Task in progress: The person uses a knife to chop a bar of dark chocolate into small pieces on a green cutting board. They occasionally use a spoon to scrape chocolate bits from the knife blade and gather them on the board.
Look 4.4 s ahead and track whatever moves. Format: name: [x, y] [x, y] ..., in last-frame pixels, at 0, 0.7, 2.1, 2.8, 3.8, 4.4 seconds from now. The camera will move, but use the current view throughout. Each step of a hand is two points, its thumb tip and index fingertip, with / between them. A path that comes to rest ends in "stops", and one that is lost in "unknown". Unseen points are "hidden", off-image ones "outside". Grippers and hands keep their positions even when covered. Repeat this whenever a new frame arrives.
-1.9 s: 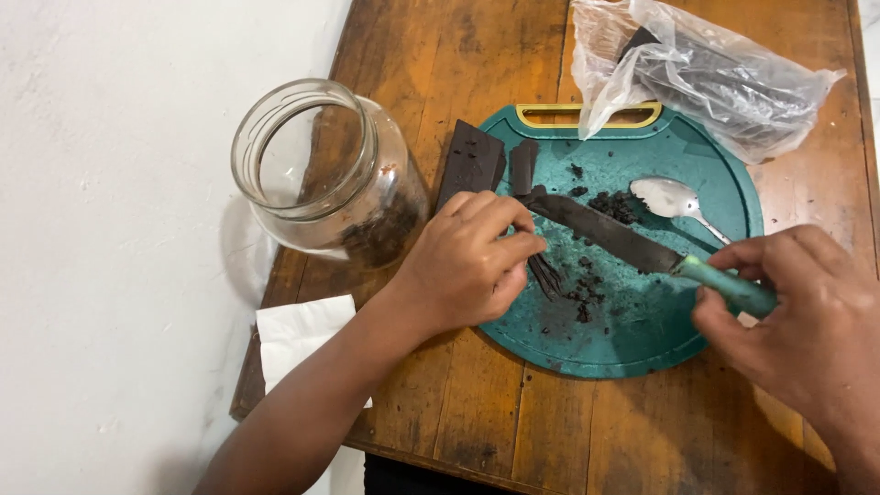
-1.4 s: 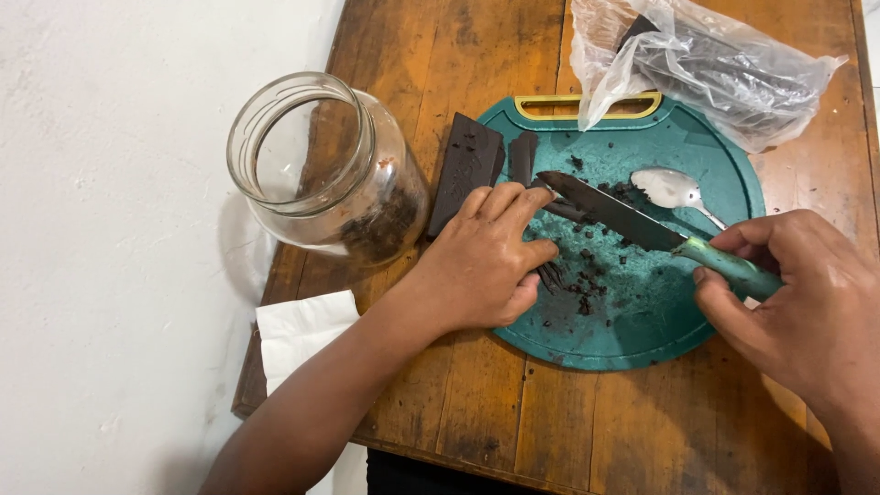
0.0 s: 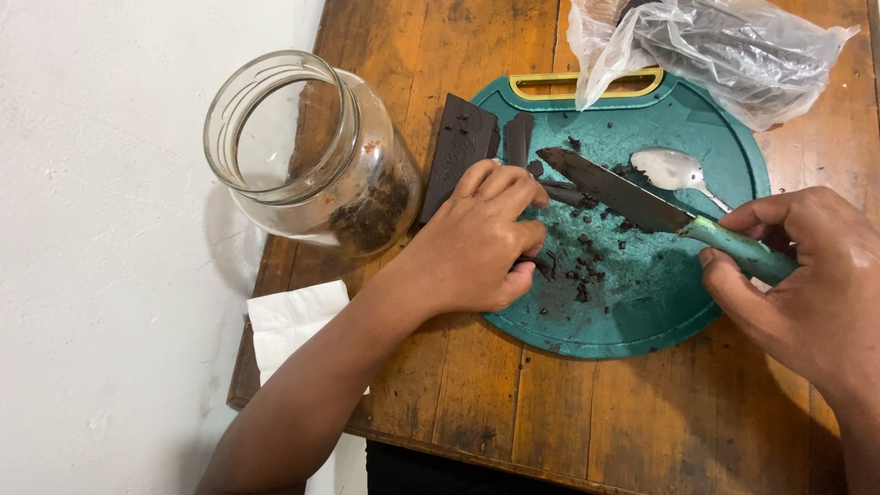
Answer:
knife with green handle: [674, 219] [683, 368] [674, 306] [644, 307] [630, 310] [626, 306]
bunch of thin chocolate strips: [539, 263] [524, 244] [559, 260] [568, 261] hidden hidden
left hand: [524, 262]/[516, 259] [507, 244]/[504, 239] [557, 268]/[549, 254] [564, 268]/[559, 255] [566, 263]/[561, 259] [569, 265]/[566, 257]
right hand: [709, 256]/[733, 223] [727, 409]/[731, 377] [709, 353]/[728, 322] [669, 381]/[659, 310] [651, 371]/[646, 321] [652, 373]/[647, 319]

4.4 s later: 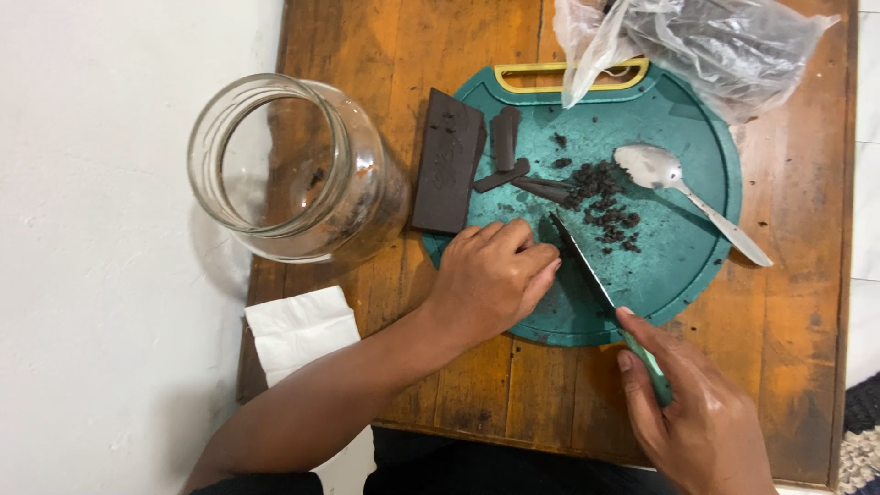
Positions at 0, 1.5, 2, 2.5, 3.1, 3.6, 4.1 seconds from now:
knife with green handle: [608, 302] [599, 300] [598, 302] [595, 303] [595, 297] [593, 287] [585, 282]
right hand: [629, 362]/[625, 314] [619, 353]/[611, 311] [618, 360]/[612, 315] [613, 360]/[609, 312] [613, 356]/[611, 308] [607, 343]/[604, 295] [600, 339]/[597, 293]

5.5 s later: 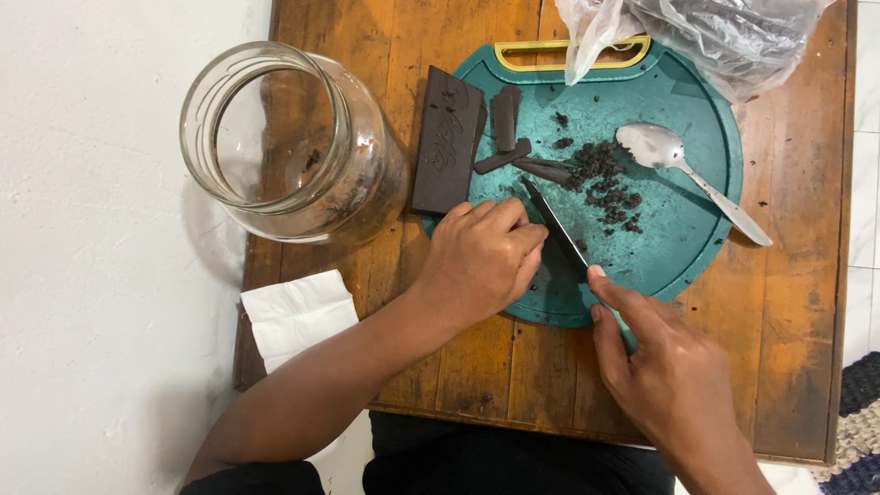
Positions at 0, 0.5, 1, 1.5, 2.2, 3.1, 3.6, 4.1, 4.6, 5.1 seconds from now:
right hand: [600, 314]/[595, 275] [612, 327]/[611, 283] [602, 303]/[597, 265] [606, 329]/[603, 287] [598, 307]/[590, 271] [596, 303]/[590, 268] [602, 330]/[597, 291] [598, 315]/[595, 275] [599, 334]/[594, 294] [597, 326]/[593, 287]

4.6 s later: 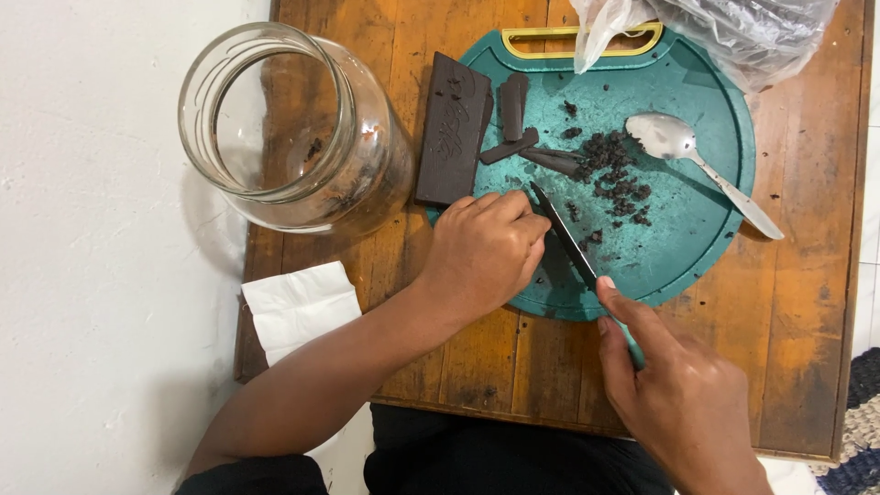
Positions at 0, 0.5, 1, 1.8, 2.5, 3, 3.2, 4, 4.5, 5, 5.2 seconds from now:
knife with green handle: [586, 271] [583, 264] [573, 255] [583, 277] [587, 251] [621, 292] [650, 313] [661, 270] [668, 278] [680, 265] [676, 271]
thin chocolate sliver: [554, 153] [554, 153] [554, 153] [554, 153] [554, 153] [554, 153] [554, 153] [554, 153] [564, 159] [557, 216] [555, 239]
left hand: [539, 233]/[544, 227] [539, 233]/[534, 231] [539, 233]/[531, 234] [537, 234]/[531, 238] [536, 233]/[525, 241] [536, 251]/[542, 226] [528, 249]/[522, 242] [513, 200]/[535, 189] [546, 162]/[547, 148] [548, 182]/[550, 185] [548, 240]/[553, 233]
right hand: [607, 327]/[602, 286] [605, 319]/[601, 279] [594, 304]/[584, 269] [606, 334]/[606, 289] [604, 302]/[599, 266] [648, 355]/[650, 302] [677, 370]/[673, 320] [679, 324]/[682, 290] [688, 320]/[693, 284] [707, 301]/[703, 264] [699, 304]/[695, 266]

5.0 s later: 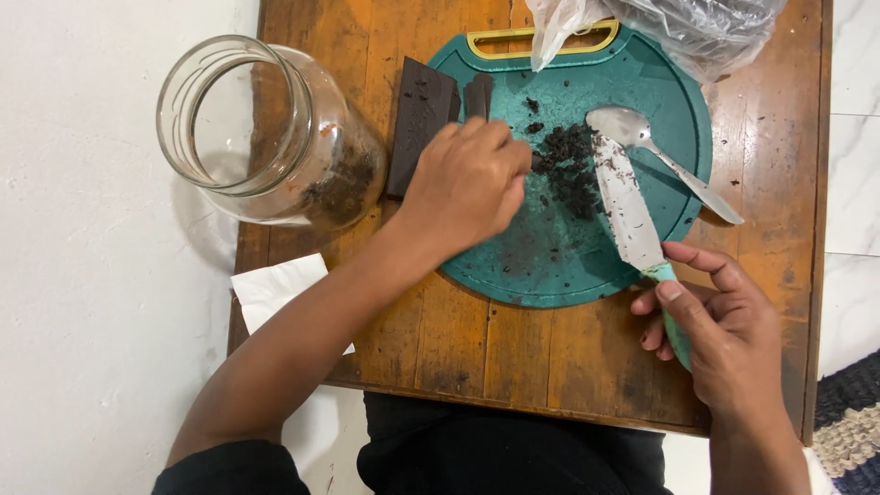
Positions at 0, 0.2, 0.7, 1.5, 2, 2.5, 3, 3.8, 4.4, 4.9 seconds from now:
knife with green handle: [641, 250] [636, 255] [580, 282] [554, 265] [547, 263] [543, 259] [554, 270] [564, 264] [554, 273] [553, 269]
thin chocolate sliver: [520, 205] [518, 227] [507, 228] hidden hidden hidden hidden hidden hidden hidden
left hand: [511, 173]/[513, 176] [511, 228]/[518, 222] [491, 234]/[501, 221] [500, 232]/[492, 233] [497, 233]/[488, 236] [491, 243]/[494, 231] [496, 244]/[499, 228] [502, 240]/[507, 218] [499, 238]/[506, 221] [497, 228]/[501, 210]
right hand: [665, 284]/[664, 248] [656, 286]/[656, 251] [599, 332]/[602, 292] [576, 318]/[569, 281] [573, 314]/[561, 280] [567, 309]/[558, 278] [574, 315]/[572, 281] [585, 308]/[579, 278] [574, 320]/[572, 283] [579, 316]/[571, 283]

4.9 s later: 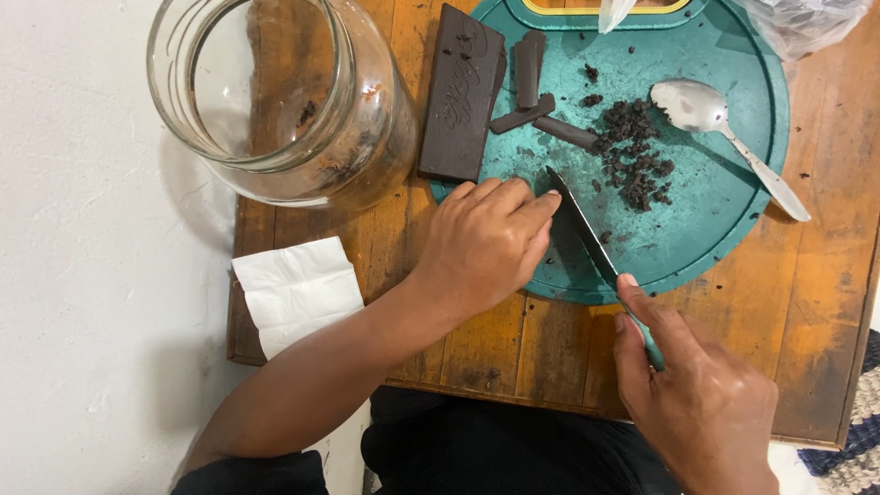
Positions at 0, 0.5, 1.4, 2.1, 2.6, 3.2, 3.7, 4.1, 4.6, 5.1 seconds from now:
knife with green handle: [605, 264] [620, 266] [602, 258] [596, 252] [593, 249] [594, 258] [593, 260] [589, 254] stops
left hand: [548, 217]/[555, 197] [541, 219]/[532, 225] [537, 231]/[535, 223] [531, 238]/[534, 225] [531, 234]/[540, 218] [525, 227]/[526, 225] [523, 226]/[522, 228] stops
right hand: [632, 317]/[626, 281] [639, 315]/[640, 281] [625, 313]/[621, 277] [622, 300]/[616, 268] [618, 300]/[613, 268] [619, 306]/[615, 272] [619, 306]/[612, 274] [611, 302]/[609, 271] stops

